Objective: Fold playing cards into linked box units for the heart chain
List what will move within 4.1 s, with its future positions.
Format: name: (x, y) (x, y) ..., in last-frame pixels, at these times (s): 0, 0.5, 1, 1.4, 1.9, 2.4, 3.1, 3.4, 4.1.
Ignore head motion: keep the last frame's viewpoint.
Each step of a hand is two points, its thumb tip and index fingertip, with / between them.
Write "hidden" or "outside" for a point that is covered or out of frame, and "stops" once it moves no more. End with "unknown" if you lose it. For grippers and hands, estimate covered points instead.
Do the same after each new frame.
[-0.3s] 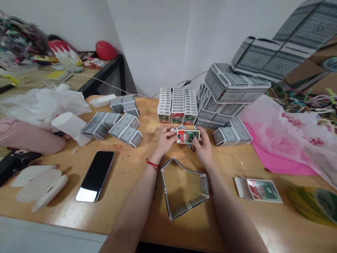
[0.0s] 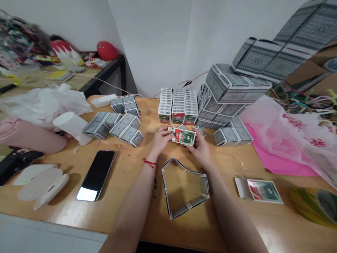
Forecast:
red and green playing card box: (184, 136) (186, 135) (188, 136) (191, 136) (193, 140) (191, 136) (193, 139) (195, 138) (197, 136)
left hand: (174, 134)/(175, 134) (173, 136)/(176, 133) (175, 137)/(178, 133) (181, 137)/(183, 135) (184, 140)/(185, 138) (182, 139)/(183, 130) (185, 139)/(184, 132) (186, 140)/(186, 135) (184, 139)/(185, 137)
right hand: (185, 146)/(192, 130) (187, 145)/(193, 130) (192, 142)/(196, 129) (202, 135)/(200, 134) (201, 137)/(200, 136) (196, 139)/(199, 130) (194, 140)/(198, 131) (191, 142)/(201, 130) (197, 141)/(204, 136)

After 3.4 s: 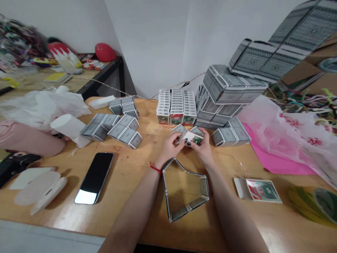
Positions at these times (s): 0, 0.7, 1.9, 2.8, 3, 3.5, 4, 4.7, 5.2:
heart-shaped ring of folded cards: (184, 190) (185, 192) (193, 201) stops
right hand: (190, 143)/(199, 131) (195, 142)/(202, 137) (204, 136)/(207, 130) (200, 137)/(202, 129) (202, 138)/(206, 129) (200, 139)/(207, 130) (200, 141)/(206, 131) stops

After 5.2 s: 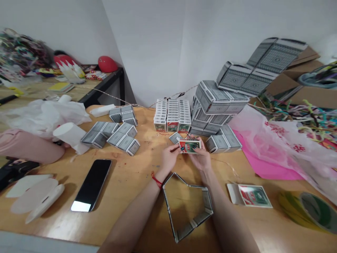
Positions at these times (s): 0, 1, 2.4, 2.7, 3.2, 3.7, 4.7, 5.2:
red and green playing card box: (190, 146) (190, 148) (188, 145) (187, 145) (192, 143) (192, 143) (188, 153) (189, 150)
left hand: (182, 149)/(182, 145) (181, 149)/(181, 148) (181, 152)/(180, 154) (179, 148)/(178, 145) (179, 150)/(181, 151) (178, 149)/(179, 149) (178, 155)/(181, 151) (179, 156)/(183, 150)
right hand: (194, 149)/(199, 140) (196, 145)/(194, 140) (191, 144)/(193, 141) (190, 144)/(194, 140) (196, 143)/(200, 140) (198, 142)/(200, 140) (191, 145)/(192, 141) (190, 146)/(191, 139)

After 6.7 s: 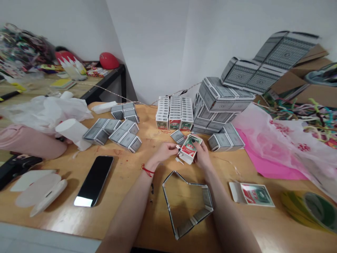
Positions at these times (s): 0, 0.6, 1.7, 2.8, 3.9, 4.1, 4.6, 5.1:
red and green playing card box: (191, 147) (191, 145) (190, 143) (191, 140) (188, 143) (188, 142) (185, 143) (185, 141)
left hand: (180, 151)/(181, 153) (178, 147)/(180, 147) (176, 144)/(178, 145) (182, 148)/(180, 145) (176, 141)/(177, 146) (177, 141)/(177, 146) (177, 142)/(176, 147) (173, 140)/(172, 135)
right hand: (193, 142)/(193, 135) (195, 140)/(193, 135) (193, 142)/(194, 139) (193, 142)/(196, 138) (188, 145)/(193, 142) (189, 144)/(193, 142) (189, 143)/(188, 144) (188, 146)/(188, 137)

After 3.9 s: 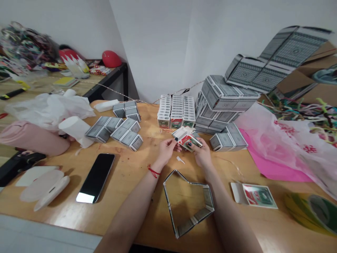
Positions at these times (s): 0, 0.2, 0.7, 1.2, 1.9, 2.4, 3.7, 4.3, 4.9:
left hand: (178, 140)/(178, 145) (179, 139)/(179, 145) (179, 141)/(178, 146) (174, 138)/(174, 133) (177, 141)/(176, 139) (175, 140)/(176, 138) (183, 146)/(184, 148) (184, 148)/(183, 145) (183, 148)/(183, 149)
right hand: (190, 145)/(195, 141) (191, 143)/(194, 141) (191, 142)/(189, 144) (190, 145)/(190, 136) (189, 145)/(190, 135) (188, 145)/(189, 134) (197, 140)/(198, 138) (195, 141)/(197, 138) (194, 141)/(196, 139)

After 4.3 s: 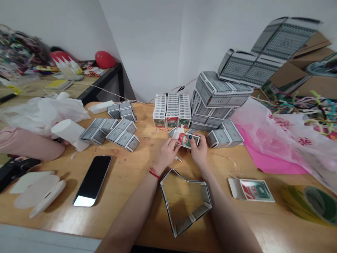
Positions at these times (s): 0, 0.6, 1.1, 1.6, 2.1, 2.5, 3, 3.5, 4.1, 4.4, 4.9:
left hand: (180, 146)/(179, 144) (179, 147)/(179, 147) (183, 147)/(181, 144) (179, 142)/(181, 143) (177, 142)/(178, 141) (177, 141)/(178, 141) (177, 141)/(179, 142) (177, 141)/(179, 141) (181, 142)/(183, 144) (176, 139)/(180, 139) (174, 135)/(176, 139)

